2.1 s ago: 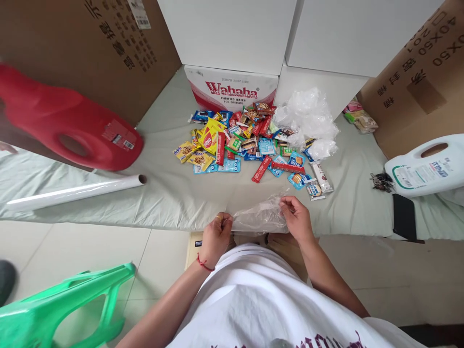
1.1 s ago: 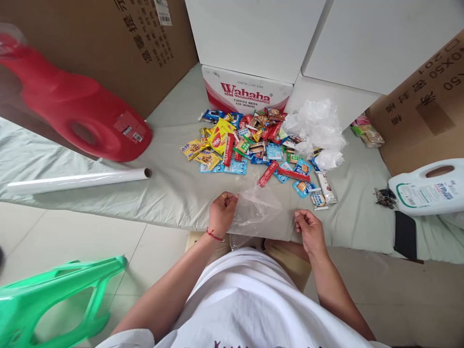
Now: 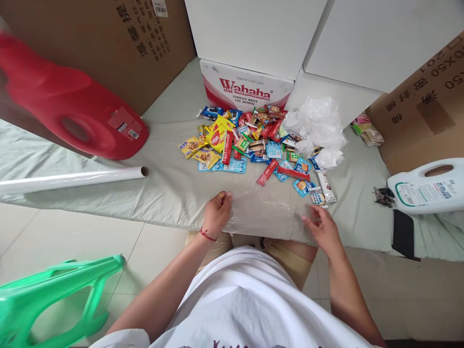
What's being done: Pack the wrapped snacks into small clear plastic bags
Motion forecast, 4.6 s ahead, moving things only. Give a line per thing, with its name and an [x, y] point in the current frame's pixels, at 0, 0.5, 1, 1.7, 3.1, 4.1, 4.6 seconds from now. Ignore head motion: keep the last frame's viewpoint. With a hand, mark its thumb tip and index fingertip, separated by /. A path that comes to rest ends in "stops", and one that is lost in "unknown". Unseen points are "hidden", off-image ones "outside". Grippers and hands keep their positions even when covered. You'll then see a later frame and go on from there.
clear plastic film sheet: [265, 211] [255, 206] [257, 208] [255, 205] [231, 212] stops
red snack stick packet: [267, 173] [267, 173] [267, 173] [267, 173] [255, 186] [237, 201] [228, 202]
red snack stick packet: [294, 174] [294, 174] [294, 174] [294, 174] [247, 174] [233, 195] [224, 194]
left hand: [231, 193]/[230, 204] [217, 195]/[219, 204] [221, 194]/[221, 200] [235, 196]/[235, 181] [229, 190]/[232, 177] [218, 190]/[228, 176] [217, 190]/[227, 176]
right hand: [302, 216]/[307, 207] [287, 180]/[287, 181] [229, 263]/[222, 247] [248, 244]/[241, 240] [253, 181]/[252, 178] [246, 204]/[242, 194] [230, 169]/[233, 167]

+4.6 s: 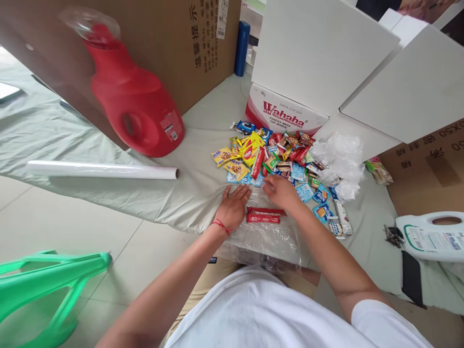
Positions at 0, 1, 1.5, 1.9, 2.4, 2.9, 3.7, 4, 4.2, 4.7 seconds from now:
red snack stick packet: [258, 162] [274, 184] [257, 206] [258, 206] [267, 207] stops
red snack stick packet: hidden hidden [303, 155] [303, 155] [303, 155] [303, 154] [317, 174] [275, 214] [273, 219] [269, 219]
right hand: [261, 186]/[261, 184] [270, 194]/[270, 185] [268, 212]/[260, 206] [265, 209]/[260, 203] [279, 188]/[277, 184] [302, 160]/[305, 160] [315, 181]/[314, 182] [288, 228]/[286, 231] [287, 228]/[287, 233] [287, 211]/[284, 206]

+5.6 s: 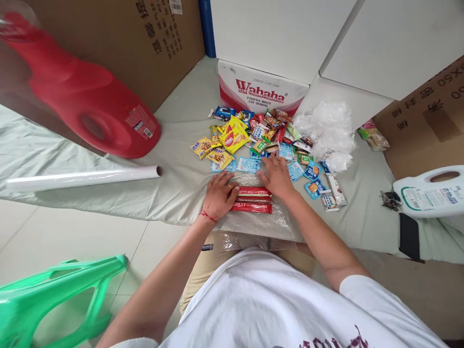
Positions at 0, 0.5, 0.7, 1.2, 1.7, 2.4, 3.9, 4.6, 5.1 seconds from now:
clear plastic film sheet: [256, 217] [251, 216] [249, 220] [247, 220] [247, 220] [249, 220] [245, 199] [262, 197] [260, 199]
red snack stick packet: [252, 210] [252, 210] [252, 210] [252, 210] [240, 215] hidden [246, 206] [255, 206] [261, 207]
red snack stick packet: [254, 191] [254, 191] [239, 195] [248, 193] [248, 197] [250, 197] [244, 192] [252, 192] [257, 193]
red snack stick packet: [252, 206] [252, 206] [252, 206] [252, 206] [240, 212] [245, 213] [246, 203] [255, 204] [261, 204]
left hand: [237, 188]/[240, 186] [226, 192]/[225, 169] [225, 194]/[228, 170] [220, 194]/[224, 196] [216, 193]/[220, 194] [242, 215]/[252, 214] [225, 192]/[222, 194] [236, 190]/[237, 192] [249, 204]/[250, 191]
right hand: [260, 174]/[261, 162] [253, 185]/[250, 187] [253, 203]/[246, 204] [255, 200]/[252, 186] [251, 212]/[240, 208] [252, 220]/[246, 216] [259, 186]/[256, 183] [240, 200]/[233, 196] [276, 194]/[280, 195]

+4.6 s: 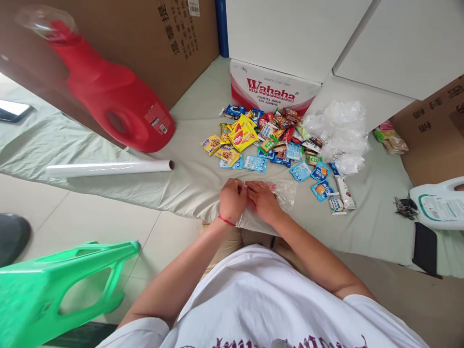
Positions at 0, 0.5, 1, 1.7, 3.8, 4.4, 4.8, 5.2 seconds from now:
clear plastic film sheet: [267, 194] [264, 196] [261, 194] [250, 195] hidden [389, 142] stops
clear plastic film sheet: hidden hidden hidden hidden [344, 165] [344, 165] [340, 155] [281, 200]
left hand: [242, 186]/[243, 188] [253, 200]/[255, 188] [256, 200]/[258, 189] [243, 190]/[239, 183] unknown
right hand: [245, 196]/[238, 192] [281, 193]/[285, 193] [277, 184]/[280, 189] [260, 192]/[257, 193] unknown

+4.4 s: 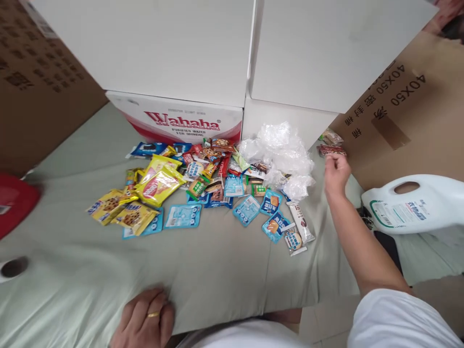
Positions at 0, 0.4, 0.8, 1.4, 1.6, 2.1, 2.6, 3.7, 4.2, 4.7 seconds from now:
clear plastic film sheet: [298, 187] [289, 179] [227, 260] [233, 256] [239, 255] [225, 264] [234, 264] [247, 268] [237, 279] [223, 287]
left hand: [164, 303]/[172, 299] [163, 305]/[170, 304] [202, 295]/[208, 279] [196, 293]/[205, 283] [217, 298]/[212, 286] [212, 286]/[208, 280] [216, 290]/[211, 286] [195, 321]/[193, 310] [205, 299]/[206, 279] [157, 290]/[141, 290]

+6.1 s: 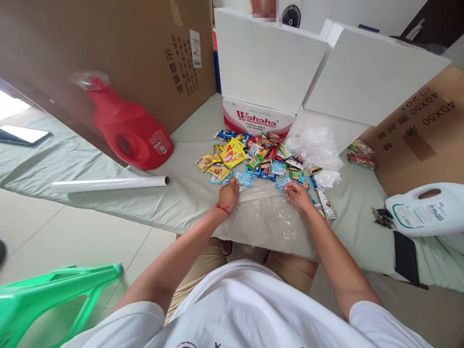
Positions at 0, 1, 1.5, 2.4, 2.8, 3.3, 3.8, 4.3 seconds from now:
clear plastic film sheet: [264, 215] [272, 218] [273, 216] [273, 220] stops
bunch of red snack stick packets: [273, 155] [273, 155] [273, 155] [273, 155] [272, 148] [274, 148] [276, 149] [299, 135]
left hand: [238, 180]/[240, 182] [251, 192]/[253, 189] [258, 198]/[256, 187] [253, 202]/[251, 187] [253, 202]/[251, 187] unknown
right hand: [283, 186]/[285, 189] [242, 246]/[240, 226] [260, 257]/[249, 247] [289, 179]/[287, 177] [270, 154]/[278, 150] [280, 160]/[282, 157] [282, 163]/[286, 158] [291, 144]/[292, 146]

